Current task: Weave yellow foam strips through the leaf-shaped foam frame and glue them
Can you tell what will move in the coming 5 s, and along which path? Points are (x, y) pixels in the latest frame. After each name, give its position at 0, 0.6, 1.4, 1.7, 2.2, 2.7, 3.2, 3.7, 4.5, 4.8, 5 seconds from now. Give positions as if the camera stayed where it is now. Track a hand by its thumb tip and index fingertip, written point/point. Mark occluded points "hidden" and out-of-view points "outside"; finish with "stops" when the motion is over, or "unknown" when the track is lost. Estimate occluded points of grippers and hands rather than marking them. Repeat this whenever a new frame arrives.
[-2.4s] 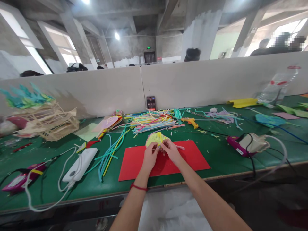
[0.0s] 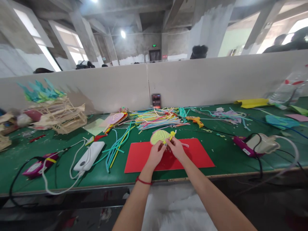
left hand: (165, 144)/(165, 148) (161, 142)/(163, 146) (165, 144)/(166, 149) (161, 140)/(163, 145) (162, 143)/(164, 144) (160, 142)/(162, 144) (166, 140)/(168, 141) (167, 142)/(167, 147) (167, 143)/(169, 146) stops
right hand: (165, 139)/(167, 143) (166, 141)/(168, 143) (167, 139)/(168, 141) (166, 141)/(168, 143) (168, 139)/(166, 140) (166, 141)/(167, 142) (168, 140)/(171, 143) (170, 141)/(172, 144) (172, 141)/(171, 144) stops

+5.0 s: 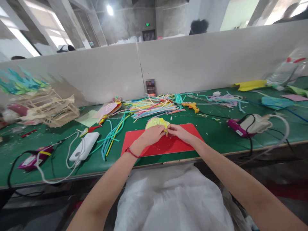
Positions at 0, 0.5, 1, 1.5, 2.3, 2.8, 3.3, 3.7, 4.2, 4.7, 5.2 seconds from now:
left hand: (164, 132)/(165, 134) (165, 132)/(165, 135) (164, 132)/(165, 135) (166, 131)/(163, 135) (158, 127)/(160, 125) (159, 128)/(161, 128) (159, 128)/(159, 130) (160, 128)/(158, 131) (159, 127)/(159, 132) (161, 127)/(161, 132) (161, 128)/(160, 132)
right hand: (166, 130)/(166, 132) (167, 131)/(167, 134) (166, 131)/(167, 133) (167, 130)/(167, 132) (163, 125)/(166, 128) (163, 125)/(165, 128) (161, 126)/(164, 129) (160, 127)/(163, 130) (164, 123)/(164, 128) (163, 126)/(165, 127) (163, 128)/(163, 127)

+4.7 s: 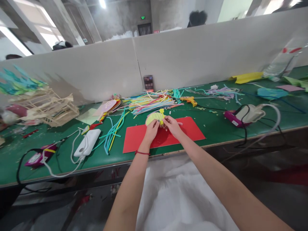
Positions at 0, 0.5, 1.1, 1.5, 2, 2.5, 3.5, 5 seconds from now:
right hand: (162, 119)/(164, 121) (162, 121)/(162, 121) (160, 125)/(163, 122) (159, 125)/(164, 122) (159, 125)/(163, 122) (160, 125)/(162, 122) (162, 121)/(163, 121) (161, 124)/(163, 121)

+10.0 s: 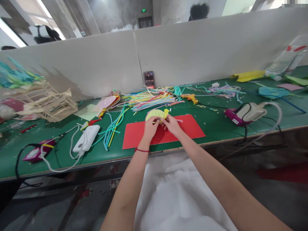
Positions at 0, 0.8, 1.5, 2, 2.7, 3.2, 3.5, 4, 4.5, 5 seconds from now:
yellow woven foam leaf: (156, 116) (156, 116) (156, 115) (157, 115) (156, 115) (157, 115) (157, 115) (157, 116) (160, 115) (164, 115)
left hand: (158, 121)/(161, 119) (158, 121)/(159, 119) (157, 121)/(160, 119) (157, 121)/(160, 119) (158, 120)/(159, 119) (157, 120)/(157, 122) (158, 120)/(157, 121) (144, 118)/(143, 115) (152, 119)/(148, 112) (155, 121)/(154, 116)

